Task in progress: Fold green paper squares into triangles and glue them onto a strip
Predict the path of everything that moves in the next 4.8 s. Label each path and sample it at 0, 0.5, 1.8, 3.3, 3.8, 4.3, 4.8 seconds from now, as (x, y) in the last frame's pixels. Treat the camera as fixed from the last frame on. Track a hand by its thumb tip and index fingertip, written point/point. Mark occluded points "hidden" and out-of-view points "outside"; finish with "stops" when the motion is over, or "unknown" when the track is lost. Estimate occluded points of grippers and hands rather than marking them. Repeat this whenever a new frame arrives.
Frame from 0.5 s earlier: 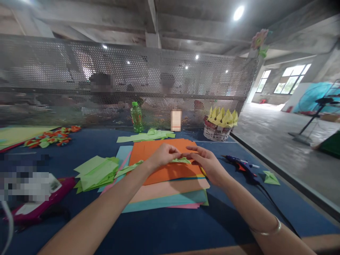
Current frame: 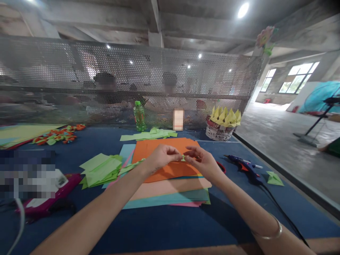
green paper strip with folded triangles: (153, 160) (155, 160) (162, 160) (161, 151) (158, 163) (161, 152) (161, 152)
left hand: (184, 157)/(182, 158) (186, 164)/(183, 168) unknown
right hand: (185, 157)/(186, 149) (183, 161)/(184, 148) (194, 156)/(190, 156) (192, 157)/(190, 158) (197, 162)/(187, 155) (194, 164)/(185, 154) (190, 161)/(184, 153)

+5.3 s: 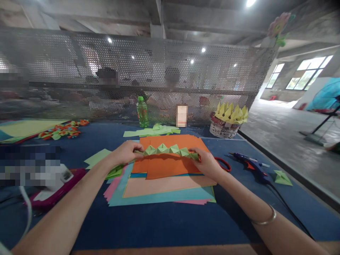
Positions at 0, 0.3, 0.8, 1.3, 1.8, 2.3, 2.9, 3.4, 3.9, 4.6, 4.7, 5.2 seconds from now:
green paper strip with folded triangles: (165, 149) (165, 149) (165, 149) (165, 149) (165, 149) (164, 148) (164, 148) (163, 148) (161, 153) (158, 154) (158, 155) (162, 155)
right hand: (195, 159)/(188, 151) (195, 159)/(189, 151) (194, 159)/(188, 150) (194, 158)/(188, 151) (193, 159)/(188, 151) (192, 159)/(188, 151) (193, 156)/(189, 147) (191, 158)/(188, 147) (191, 159)/(188, 148) (190, 159)/(186, 148) (189, 160)/(184, 148) (187, 165)/(184, 146)

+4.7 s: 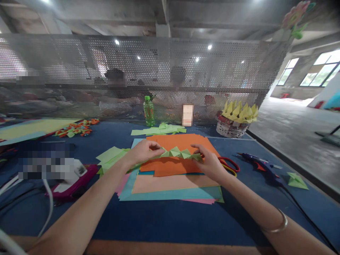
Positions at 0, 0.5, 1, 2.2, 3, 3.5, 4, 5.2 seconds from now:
green paper strip with folded triangles: (165, 153) (168, 153) (169, 143) (166, 143) stops
left hand: (165, 151)/(161, 154) (171, 153)/(169, 152) (176, 139)/(174, 136) unknown
right hand: (196, 159)/(191, 147) (193, 163)/(191, 145) (208, 150)/(205, 143) (202, 159)/(191, 156) (198, 163)/(190, 159) (195, 163)/(187, 158) (194, 164)/(188, 157) (210, 139)/(207, 137)

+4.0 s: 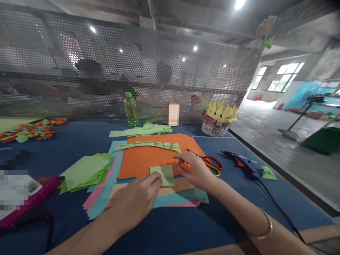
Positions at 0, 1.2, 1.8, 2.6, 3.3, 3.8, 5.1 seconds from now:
light green paper square: (163, 176) (162, 176) (164, 178) (164, 181) (165, 182) (162, 176) (162, 178)
left hand: (153, 187)/(159, 190) (149, 187)/(159, 190) (155, 188)/(160, 193) (158, 189)/(158, 189) (164, 177)/(164, 180) (160, 172)/(161, 177) (162, 174)/(162, 176)
right hand: (179, 166)/(173, 159) (195, 139)/(193, 137) (171, 185)/(170, 191) (176, 183)/(175, 189) (171, 183)/(171, 183) (181, 172)/(176, 167) (182, 166)/(181, 166)

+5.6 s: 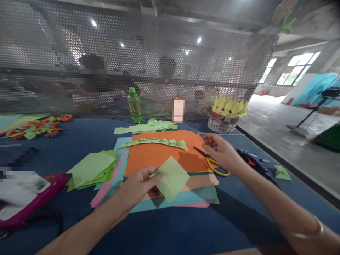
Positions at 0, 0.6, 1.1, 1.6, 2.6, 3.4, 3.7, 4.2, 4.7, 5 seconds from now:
light green paper square: (171, 178) (172, 179) (172, 181) (169, 179) (173, 187) stops
yellow paper crown: (229, 108) (228, 106) (226, 108) (196, 125) (173, 159) (176, 157) (178, 149) (180, 156) (179, 163) (178, 163)
right hand: (203, 144)/(203, 139) (231, 111)/(233, 109) (225, 118)/(228, 119) (219, 137)/(219, 138) (200, 189)/(194, 188) (199, 189)/(195, 188) (207, 172)/(205, 170) (211, 155)/(209, 158) (206, 154)/(207, 159) (202, 156)/(204, 161)

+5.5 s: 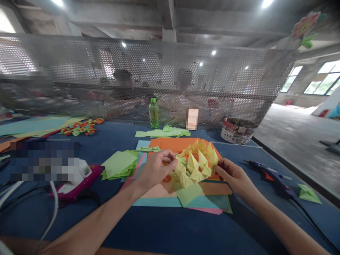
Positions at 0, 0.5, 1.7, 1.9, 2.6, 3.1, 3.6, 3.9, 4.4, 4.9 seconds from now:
yellow paper crown: (194, 164) (194, 165) (194, 166) (194, 166) (193, 166) (190, 163) (192, 155) (189, 154) (188, 152) (192, 161)
right hand: (213, 165)/(215, 170) (212, 166)/(216, 173) (212, 168)/(214, 173) (213, 168)/(214, 173) (211, 171)/(214, 173) (212, 174)/(216, 174) (222, 178)/(218, 184) (220, 182)/(215, 188) (221, 179)/(214, 184) (217, 174)/(213, 173)

